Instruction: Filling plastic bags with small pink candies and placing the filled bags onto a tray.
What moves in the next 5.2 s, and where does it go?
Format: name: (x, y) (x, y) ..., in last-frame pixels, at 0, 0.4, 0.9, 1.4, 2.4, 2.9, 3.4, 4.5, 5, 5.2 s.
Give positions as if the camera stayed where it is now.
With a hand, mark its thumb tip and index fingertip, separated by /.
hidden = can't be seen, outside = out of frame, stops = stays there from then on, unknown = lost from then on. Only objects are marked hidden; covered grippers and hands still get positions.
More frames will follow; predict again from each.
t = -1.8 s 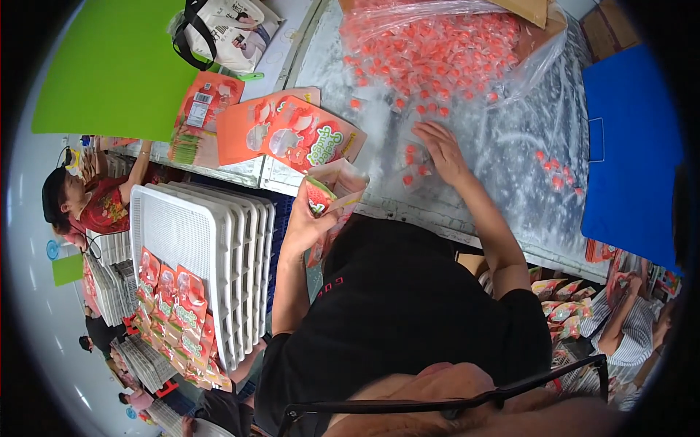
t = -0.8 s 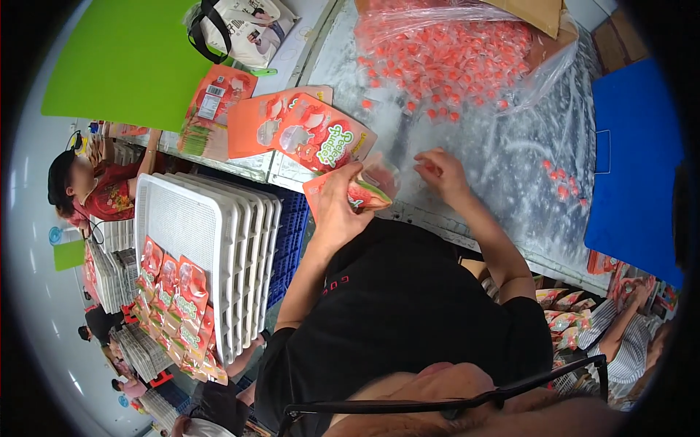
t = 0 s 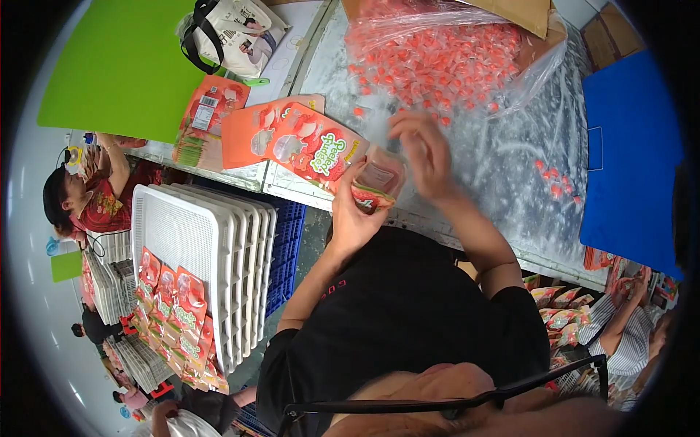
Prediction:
red printed candy pouch: (372, 182) (362, 178) (360, 178) (356, 181) (357, 180) (362, 185) (382, 183) (363, 180) (359, 186) (358, 186)
handful of pink wrapped candies: hidden (426, 139) (426, 165) (426, 165) (430, 172) (430, 178) (418, 165) hidden hidden hidden
left hand: (385, 204)/(359, 165) (373, 199)/(350, 166) (369, 200)/(346, 168) (370, 203)/(347, 174) (370, 201)/(346, 170) (372, 205)/(351, 170) (401, 205)/(379, 163) (375, 206)/(355, 169) (373, 206)/(347, 174) (375, 204)/(347, 173)
right hand: (402, 138)/(396, 132) (424, 152)/(421, 136) (455, 154)/(454, 138) (440, 149)/(445, 124) (439, 165)/(440, 148) (417, 181)/(425, 164) (424, 151)/(417, 143) (425, 150)/(418, 134) (459, 154)/(459, 131) (453, 166)/(452, 142)

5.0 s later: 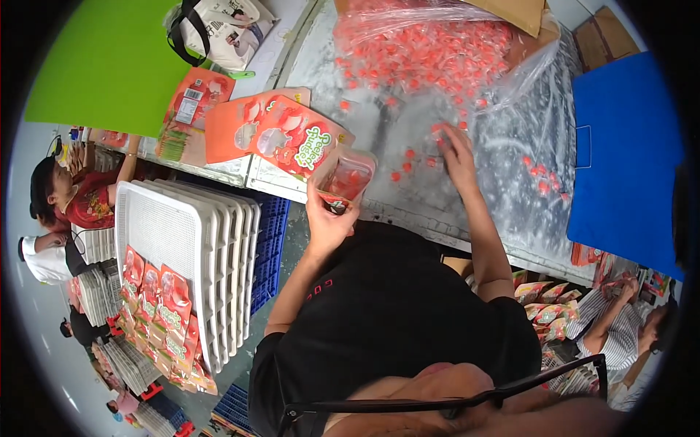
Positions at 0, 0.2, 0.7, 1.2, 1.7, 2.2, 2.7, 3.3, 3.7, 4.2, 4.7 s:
red printed candy pouch: (342, 180) (342, 180) (334, 180) (350, 168) (368, 164) (376, 166) (377, 164) (371, 170) (368, 201) (373, 195) (368, 182)
handful of pink wrapped candies: (415, 161) (416, 161) (392, 160) (410, 144) (431, 124) (390, 142) (386, 130) hidden hidden hidden hidden
left hand: (357, 200)/(330, 168) (358, 198)/(330, 167) (351, 194)/(329, 172) (361, 190)/(327, 152) (385, 184)/(354, 146) (396, 184)/(366, 144) (392, 186)/(363, 144) (393, 211)/(348, 139) (383, 202)/(384, 189) (383, 189)/(384, 180) (357, 163)/(361, 154)
right hand: (444, 147)/(445, 125) (438, 160)/(437, 136) (389, 179)/(390, 145) (381, 170)/(380, 151) (426, 110)/(420, 108) (380, 135)/(376, 130) (419, 111)/(392, 121) (392, 198)/(390, 184) (400, 199)/(382, 187) (397, 187)/(392, 180) (393, 151)/(393, 148)

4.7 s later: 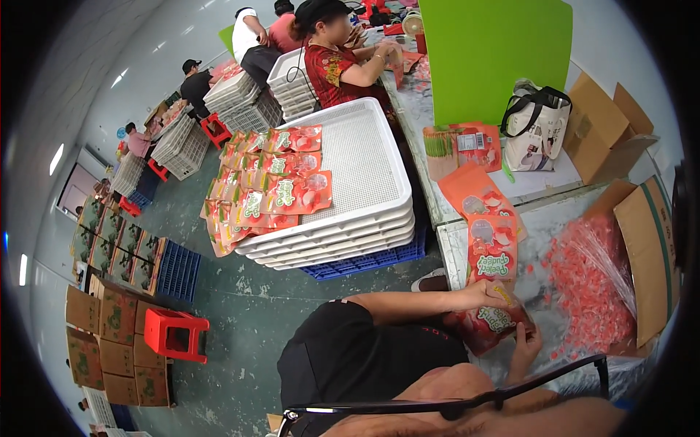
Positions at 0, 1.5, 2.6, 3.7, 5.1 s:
red printed candy pouch: (490, 320) (493, 318) (497, 321) (300, 144) (293, 144)
left hand: (503, 305)/(509, 304) (506, 305)/(513, 302) (509, 297)/(509, 300) (312, 134)/(292, 128) (494, 258)/(497, 239)

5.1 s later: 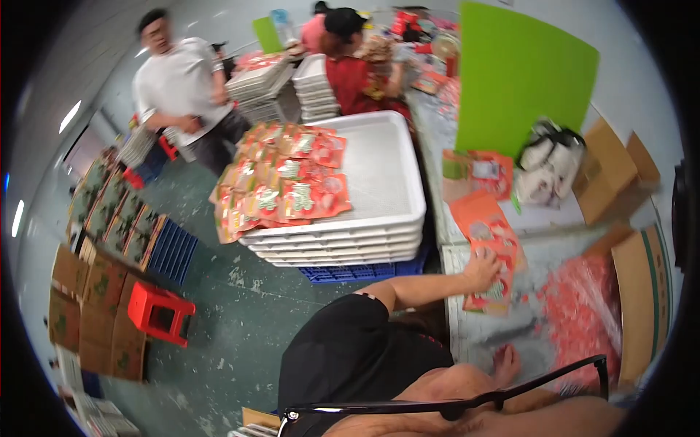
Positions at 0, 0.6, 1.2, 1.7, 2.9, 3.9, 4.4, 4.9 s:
red printed candy pouch: (491, 279) (496, 273) (484, 283) (493, 293) (476, 306) (469, 304) (468, 306) (480, 294)
handful of pink wrapped candies: hidden hidden hidden hidden (538, 298) (511, 327) (511, 327) (506, 311)
left hand: (491, 281)/(496, 262) (482, 316)/(496, 287) (486, 323)/(484, 316) (492, 320)/(487, 315) (457, 312)/(482, 293) (450, 306)/(476, 289) (449, 308)/(474, 292) (462, 300)/(479, 284)
right hand: (509, 347)/(506, 345) (494, 338)/(492, 334) (488, 331)/(494, 321) (466, 330)/(479, 320) (525, 284)/(539, 278) (545, 348)/(550, 333) (535, 344)/(546, 337) (486, 317)/(514, 298)

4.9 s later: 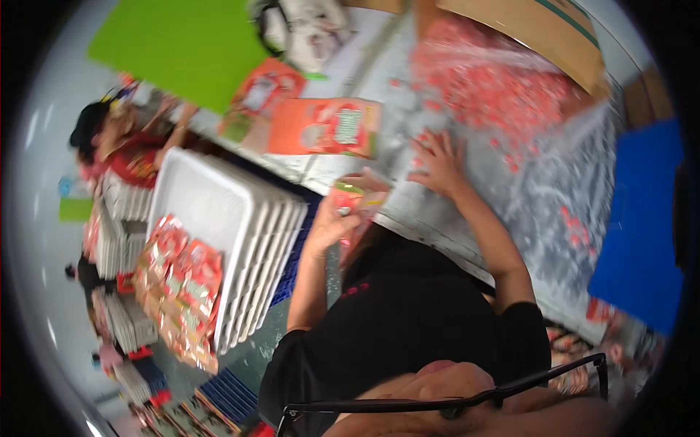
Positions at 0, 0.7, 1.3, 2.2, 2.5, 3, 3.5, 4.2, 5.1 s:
red printed candy pouch: (359, 208) (376, 193) (400, 187) (417, 179) (403, 180) (389, 187) (372, 186) (358, 182) (388, 190)
handful of pink wrapped candies: (424, 155) (457, 148) (440, 168) hidden hidden hidden hidden hidden hidden
handful of pink wrapped candies: hidden hidden hidden hidden (482, 125) (453, 166) (454, 177) (424, 188) (424, 187)
left hand: (360, 217)/(362, 182) (400, 202)/(389, 158) (429, 195)/(412, 154) (426, 192)/(409, 143) (415, 192)/(397, 150) (402, 196)/(383, 157) (386, 195)/(361, 159) (375, 191)/(344, 160) (414, 213)/(397, 168)
right hand: (414, 179)/(416, 141) (452, 132)/(449, 136) (443, 153)/(435, 149) (433, 161)/(424, 150) (467, 124)/(473, 112) (485, 158)/(485, 139) (452, 190)/(457, 168) (443, 186)/(445, 158) (419, 190)/(419, 176)

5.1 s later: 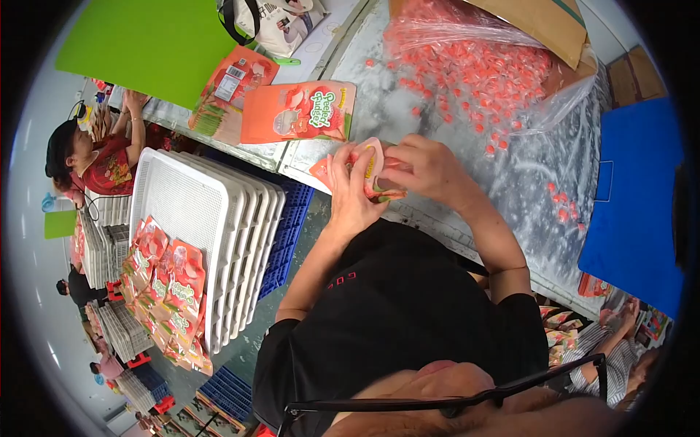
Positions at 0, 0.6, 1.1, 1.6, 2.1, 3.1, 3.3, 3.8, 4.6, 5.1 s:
red printed candy pouch: (361, 172) (379, 171) (363, 171) (362, 173) (370, 172) (387, 171) (396, 165) (394, 158) (402, 186) (403, 189)
handful of pink wrapped candies: hidden hidden (426, 129) (433, 148) (438, 148) (451, 153) (439, 146) (427, 139) hidden hidden
left hand: (391, 194)/(369, 148) (394, 191)/(363, 144) (377, 186)/(348, 145) (378, 187)/(347, 146) unknown
right hand: (393, 168)/(392, 155) (414, 143)/(400, 135) (410, 136)/(414, 117) (471, 150)/(474, 139) (455, 143)/(455, 124) (455, 123)/(452, 123) (455, 115)/(442, 112) (420, 136)/(412, 127) (429, 198)/(415, 182) (418, 191)/(411, 185)

